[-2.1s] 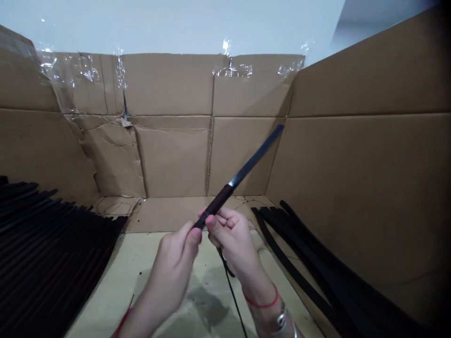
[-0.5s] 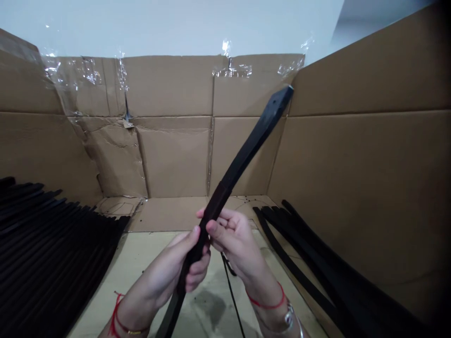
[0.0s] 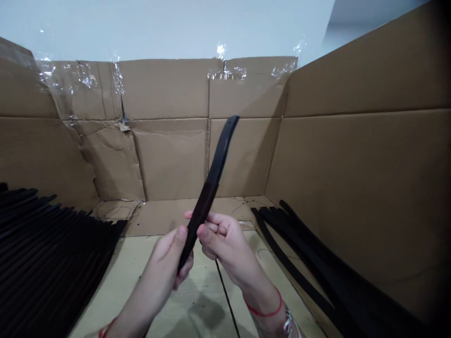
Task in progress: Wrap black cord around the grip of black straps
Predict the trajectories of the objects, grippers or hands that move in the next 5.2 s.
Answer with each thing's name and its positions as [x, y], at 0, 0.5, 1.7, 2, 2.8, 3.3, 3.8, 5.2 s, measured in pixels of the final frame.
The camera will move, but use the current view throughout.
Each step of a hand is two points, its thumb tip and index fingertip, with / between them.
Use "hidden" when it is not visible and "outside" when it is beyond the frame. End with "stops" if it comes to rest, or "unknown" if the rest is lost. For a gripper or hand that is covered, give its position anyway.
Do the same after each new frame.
curved black strap: [203, 207] [215, 200] [222, 210] [224, 201] [218, 202] [211, 200] [218, 198] [204, 204]
black cord: [225, 291] [223, 291] [230, 299] [228, 299] [224, 300] [231, 315] [220, 297] [212, 296]
left hand: [190, 222]/[194, 250] [194, 223]/[195, 251] [192, 227]/[207, 263] [199, 232]/[209, 271] [199, 230]/[201, 257] [194, 229]/[203, 260] [199, 241]/[202, 262] [190, 222]/[202, 258]
right hand: [193, 222]/[184, 215] [202, 216]/[194, 219] [198, 234]/[187, 227] [191, 238]/[191, 238] [198, 232]/[187, 228] [194, 224]/[196, 233] [195, 229]/[193, 221] [194, 219]/[196, 231]

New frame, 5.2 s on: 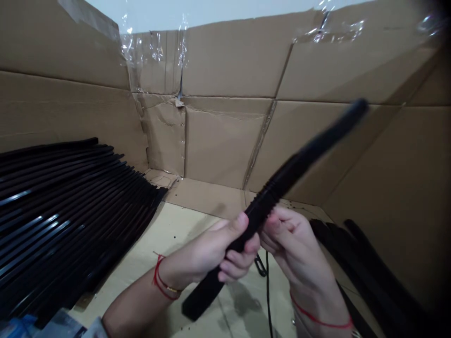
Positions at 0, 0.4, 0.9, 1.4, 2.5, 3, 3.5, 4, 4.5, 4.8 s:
curved black strap: [268, 197] [283, 173] [280, 196] [303, 183] [265, 195] [294, 214] [299, 199] [287, 207] [286, 194] [306, 198]
black cord: [268, 291] [271, 294] [277, 299] [262, 295] [279, 301] [313, 315] [296, 295] [299, 300] [290, 303] [294, 309]
left hand: [249, 211]/[253, 249] [255, 214]/[255, 243] [246, 212]/[249, 259] [250, 210]/[244, 232] [248, 214]/[241, 243] [285, 248]/[269, 262] [261, 223]/[246, 244] [261, 228]/[258, 262] [257, 221]/[248, 245] [256, 220]/[239, 244]
right hand: [258, 210]/[249, 221] [251, 209]/[248, 210] [252, 223]/[236, 214] [259, 210]/[246, 212] [252, 216]/[237, 214] [309, 206]/[285, 204] [284, 204]/[270, 212] [268, 210]/[254, 213] [279, 210]/[259, 207] [270, 215]/[250, 204]

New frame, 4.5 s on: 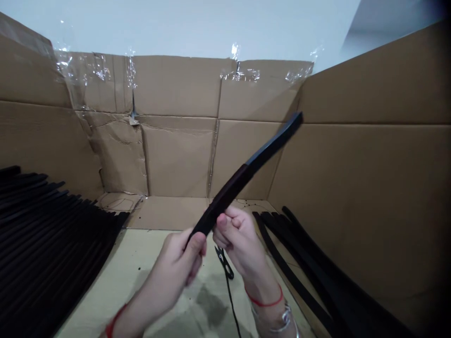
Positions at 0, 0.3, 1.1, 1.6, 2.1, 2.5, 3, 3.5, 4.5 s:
curved black strap: [224, 197] [236, 198] [223, 195] [245, 195] [223, 206] [225, 192] [235, 195] [203, 194] [203, 203]
black cord: [230, 296] [233, 300] [225, 298] [231, 298] [238, 288] [237, 299] [240, 292] [233, 305] [234, 297]
left hand: [206, 227]/[204, 252] [202, 226]/[195, 253] [204, 231]/[190, 246] [200, 223]/[193, 236] [210, 239]/[212, 267] [210, 234]/[199, 246] [199, 222]/[212, 254] [189, 224]/[190, 261] [196, 222]/[192, 269]
right hand: [216, 213]/[206, 213] [210, 219]/[198, 212] [212, 215]/[198, 213] [210, 207]/[203, 211] [206, 218]/[203, 229] [215, 211]/[205, 207] [208, 214]/[200, 219] [190, 230]/[194, 242] [196, 226]/[197, 241]

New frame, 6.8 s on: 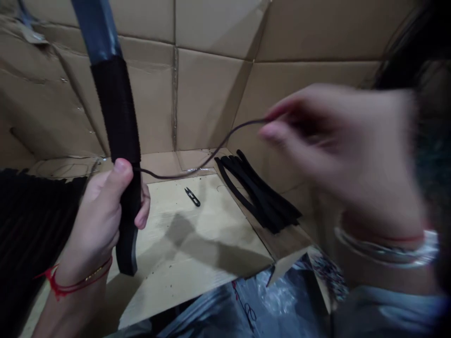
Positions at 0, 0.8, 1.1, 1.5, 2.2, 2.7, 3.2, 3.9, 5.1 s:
curved black strap: [120, 127] [159, 132] [167, 147] [177, 136] [186, 132] [181, 131] [192, 123] [180, 147] [177, 137]
black cord: [214, 155] [186, 208] [180, 213] [191, 210] [201, 208] [195, 206] [195, 211] [199, 207] [202, 205]
left hand: [126, 161]/[143, 209] [159, 154]/[159, 180] [142, 158]/[158, 200] [157, 155]/[174, 183] [169, 163]/[176, 188] [173, 164]/[171, 179] [158, 153]/[159, 179] [171, 165]/[179, 189] [176, 165]/[176, 181]
right hand: [257, 134]/[261, 128] [155, 157]/[162, 166] [157, 167]/[145, 158] [164, 156]/[162, 170] [165, 153]/[172, 165] [169, 152]/[157, 158] [168, 146]/[167, 161] [171, 155]/[159, 161] [171, 150]/[161, 153]

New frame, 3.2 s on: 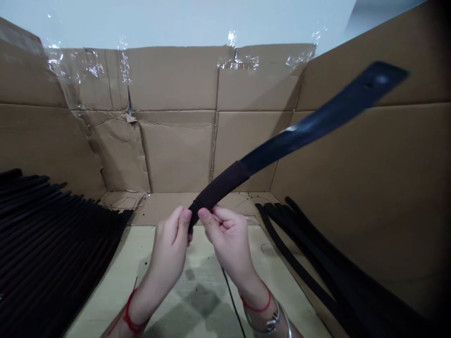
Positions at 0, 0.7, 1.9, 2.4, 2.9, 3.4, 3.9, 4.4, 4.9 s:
curved black strap: [229, 179] [215, 202] [212, 192] [224, 186] [220, 174] [219, 182] [232, 181] [218, 168] [208, 194]
black cord: [231, 296] [235, 289] [240, 287] [239, 288] [239, 299] [239, 295] [241, 290] [253, 308] [235, 289]
left hand: [193, 206]/[190, 231] [205, 221]/[211, 249] [210, 223]/[208, 238] [194, 209]/[207, 241] [203, 223]/[202, 231] [207, 223]/[204, 240] [205, 219]/[215, 255] [202, 218]/[208, 242] [194, 214]/[204, 254]
right hand: [204, 204]/[201, 216] [207, 214]/[193, 214] [206, 207]/[196, 206] [200, 210]/[199, 222] [202, 213]/[198, 211] [203, 210]/[199, 206] [208, 223]/[192, 215] [203, 214]/[204, 224] [197, 229]/[190, 231]

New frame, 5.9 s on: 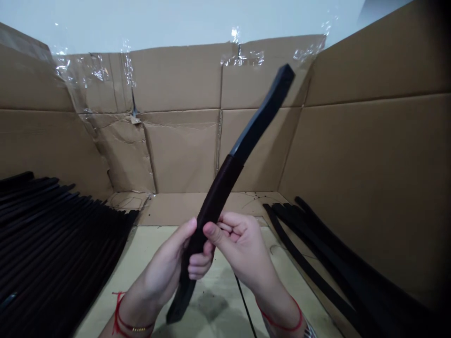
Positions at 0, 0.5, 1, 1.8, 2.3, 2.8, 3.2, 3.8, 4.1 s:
curved black strap: [221, 190] [225, 192] [230, 176] [227, 180] [232, 172] [226, 199] [233, 180] [232, 167] [235, 172]
black cord: [243, 299] [242, 309] [251, 311] [247, 289] [248, 293] [247, 294] [255, 294] [255, 300] [251, 299]
left hand: [199, 216]/[208, 253] [197, 212]/[212, 251] [199, 211]/[214, 248] [210, 222]/[207, 237] [207, 218]/[211, 240] [209, 221]/[221, 267] [214, 225]/[209, 243] [207, 217]/[215, 246] [208, 220]/[212, 245]
right hand: [198, 222]/[199, 230] [200, 219]/[203, 227] [203, 214]/[197, 211] [213, 207]/[208, 207] [213, 209]/[207, 208] [209, 223]/[200, 217] [214, 207]/[209, 205] [208, 210]/[208, 212] [210, 212]/[212, 231]

